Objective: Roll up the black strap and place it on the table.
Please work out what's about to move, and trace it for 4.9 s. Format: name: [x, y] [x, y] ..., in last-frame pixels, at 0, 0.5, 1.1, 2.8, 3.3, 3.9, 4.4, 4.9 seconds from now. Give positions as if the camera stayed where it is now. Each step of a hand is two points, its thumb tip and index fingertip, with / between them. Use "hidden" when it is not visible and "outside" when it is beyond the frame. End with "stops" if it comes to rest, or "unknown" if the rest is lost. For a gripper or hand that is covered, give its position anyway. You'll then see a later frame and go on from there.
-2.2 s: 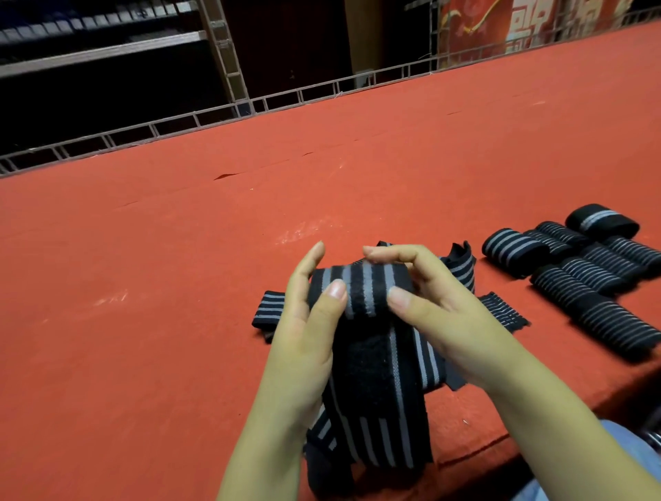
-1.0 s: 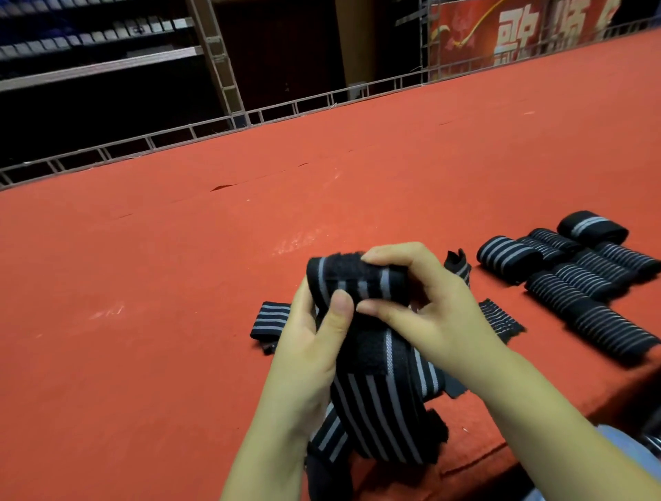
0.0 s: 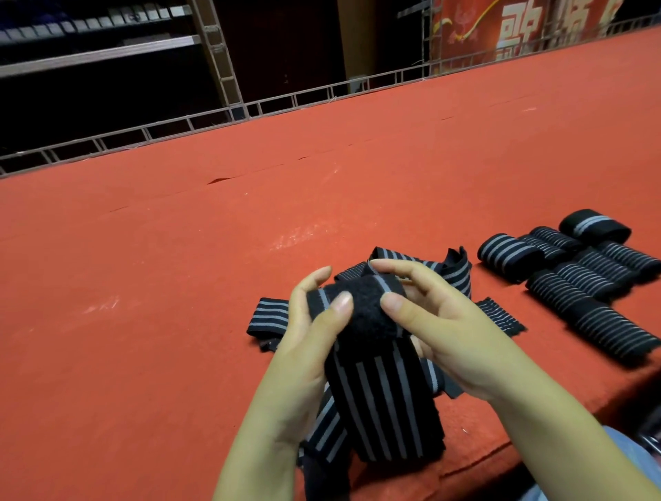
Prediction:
black strap with grey stripes: [367, 331] [364, 334] [383, 312] [390, 321] [378, 327] [364, 333] [417, 321] [543, 316]
left hand: [364, 302]/[343, 263] [377, 327]/[337, 265] [378, 324]/[367, 279] [382, 313]/[369, 276] unknown
right hand: [383, 298]/[363, 261] [373, 322]/[359, 287] [397, 292]/[413, 248] [394, 320]/[401, 258] unknown

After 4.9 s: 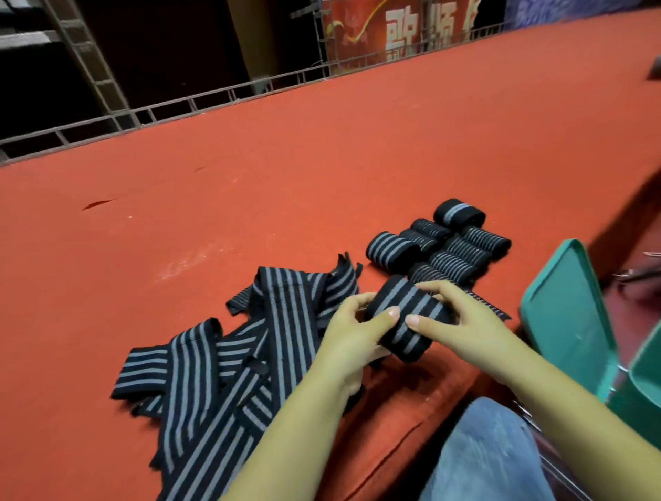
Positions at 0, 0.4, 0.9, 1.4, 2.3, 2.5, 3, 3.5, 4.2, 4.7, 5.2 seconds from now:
black strap with grey stripes: [407, 317] [432, 337] [437, 335] stops
black strap with grey stripes: [289, 325] [289, 325] [289, 325] [291, 344] [246, 380] [235, 409] [245, 429] [226, 425] [216, 468] [210, 485] [212, 469]
black striped strap with frayed tab: [219, 439] [219, 439] [219, 439] [219, 439] [219, 439] [219, 439] [219, 439] [219, 439] [219, 439] [279, 333] [272, 301]
left hand: [397, 309]/[389, 295] [422, 324]/[423, 321] [422, 320]/[418, 312] [291, 360]/[264, 339] [232, 406]/[216, 351] [182, 344]/[215, 341] [227, 333]/[202, 342] [191, 384]/[164, 374] [214, 380]/[222, 364] [193, 391]/[199, 399] [183, 384]/[155, 330]
right hand: [404, 320]/[409, 292] [429, 338]/[430, 319] [432, 338]/[434, 313] [352, 340]/[350, 327] [265, 318]/[272, 300] [260, 328]/[263, 318] [282, 315]/[284, 308] [245, 291]/[246, 276] [221, 396]/[216, 343] [277, 329]/[283, 307] [281, 262]/[290, 240]

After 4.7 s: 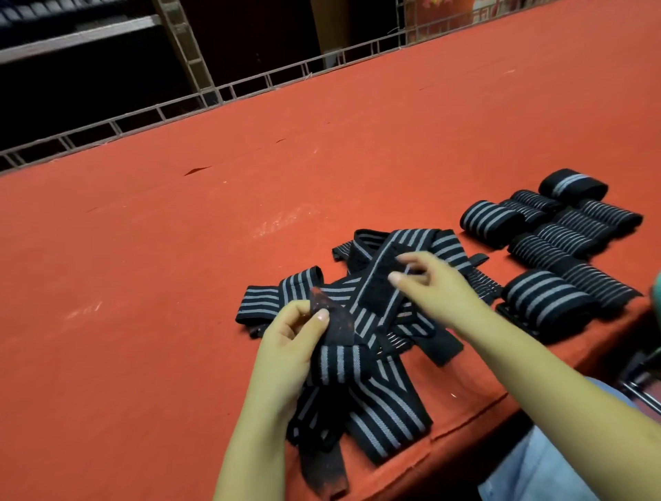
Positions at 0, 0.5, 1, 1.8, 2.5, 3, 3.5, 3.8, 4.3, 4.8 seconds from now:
black strap with grey stripes: [356, 380] [357, 369] [336, 347] [374, 340] [378, 360] [380, 371] [378, 368] [378, 369] [385, 362] [363, 289]
black striped strap with frayed tab: [380, 284] [374, 254] [311, 265] [321, 429] stops
left hand: [326, 313]/[336, 317] [318, 306]/[301, 256] [261, 263]/[289, 265] [339, 316]/[350, 311] [327, 303]/[304, 266] [346, 311]/[359, 295] [339, 299]/[366, 294] [350, 300]/[364, 299] [371, 310]/[363, 297] [362, 292]/[317, 228]
right hand: [389, 274]/[392, 257] [389, 217]/[399, 196] [341, 291]/[348, 266] [393, 243]/[385, 255] [372, 305]/[374, 297] [370, 301]/[371, 308] [365, 304]/[368, 310] [361, 306]/[367, 311] [362, 285]/[370, 289] [374, 162]/[371, 169]

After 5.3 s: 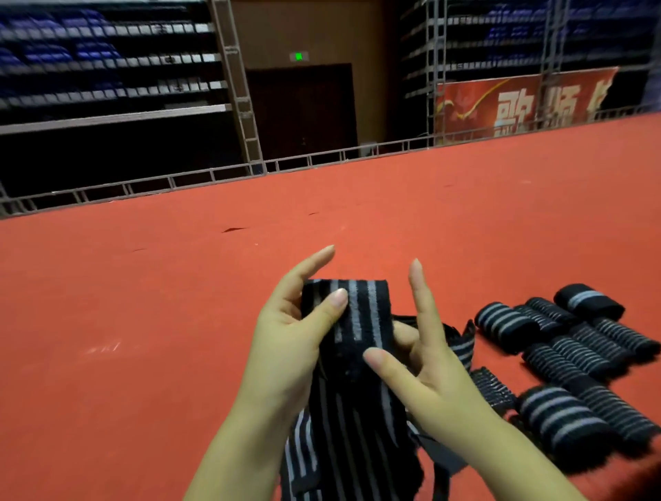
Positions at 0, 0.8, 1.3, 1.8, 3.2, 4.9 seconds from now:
black strap with grey stripes: [354, 362] [365, 243] [339, 226] [366, 249] [328, 288] [353, 422]
left hand: [349, 297]/[344, 250] [333, 298]/[291, 201] [281, 251]/[271, 192] [370, 269]/[332, 217] [310, 247]/[292, 205] [366, 379]/[319, 299]
right hand: [366, 350]/[421, 256] [384, 134]/[430, 98] [386, 105]/[424, 62] [379, 111]/[409, 54] [358, 288]/[388, 228] [395, 316]/[412, 284]

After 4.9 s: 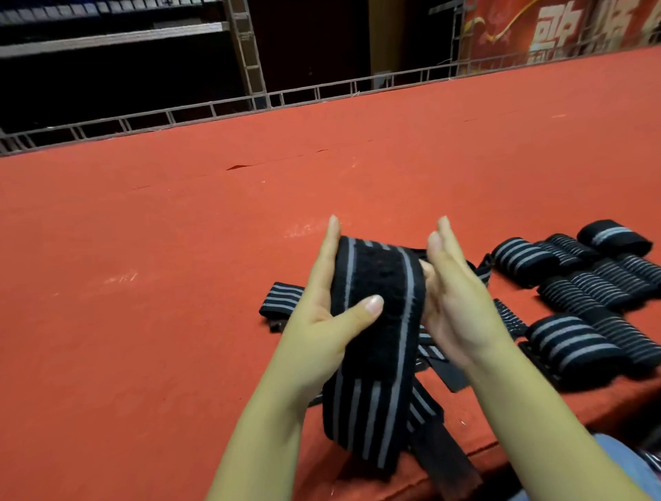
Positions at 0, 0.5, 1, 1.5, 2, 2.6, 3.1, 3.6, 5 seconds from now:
black strap with grey stripes: [374, 336] [367, 364] [369, 355] [387, 393] [401, 387] [388, 380] [383, 369] [385, 355] [377, 345]
left hand: [389, 295]/[341, 212] [348, 281]/[348, 265] [359, 327]/[354, 288] [380, 331]/[395, 324] [393, 327]/[409, 326] [373, 312]/[380, 286] [364, 314]/[361, 293] [390, 298]/[325, 220] [380, 280]/[362, 247]
right hand: [423, 233]/[439, 205] [386, 305]/[417, 228] [387, 308]/[376, 283] [384, 285]/[381, 297] [424, 252]/[393, 290] [412, 309]/[390, 287] [401, 291]/[376, 272] [381, 292]/[381, 277] [391, 294]/[376, 261]

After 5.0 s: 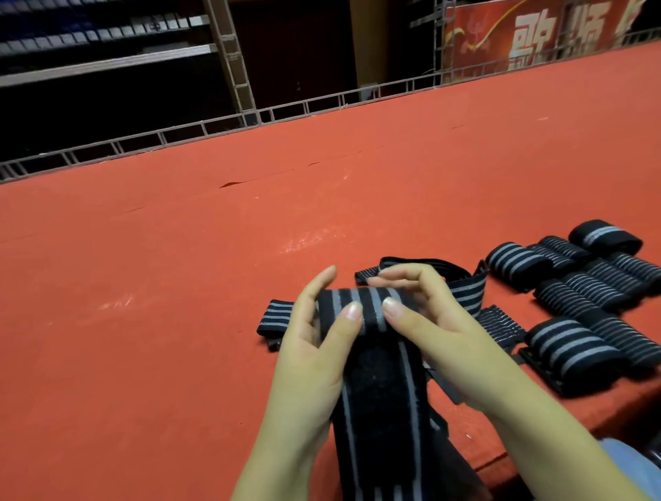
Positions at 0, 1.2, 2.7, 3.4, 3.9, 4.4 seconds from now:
black strap with grey stripes: [374, 367] [382, 369] [376, 369] [388, 370] [390, 346] [374, 369]
left hand: [373, 299]/[354, 266] [391, 315]/[321, 250] [347, 309]/[353, 266] [389, 332]/[351, 262] [401, 346]/[387, 302] [374, 311]/[351, 277]
right hand: [384, 315]/[368, 281] [380, 328]/[375, 299] [400, 343]/[383, 323] [393, 320]/[381, 291] [381, 318]/[396, 280] [378, 335]/[369, 319]

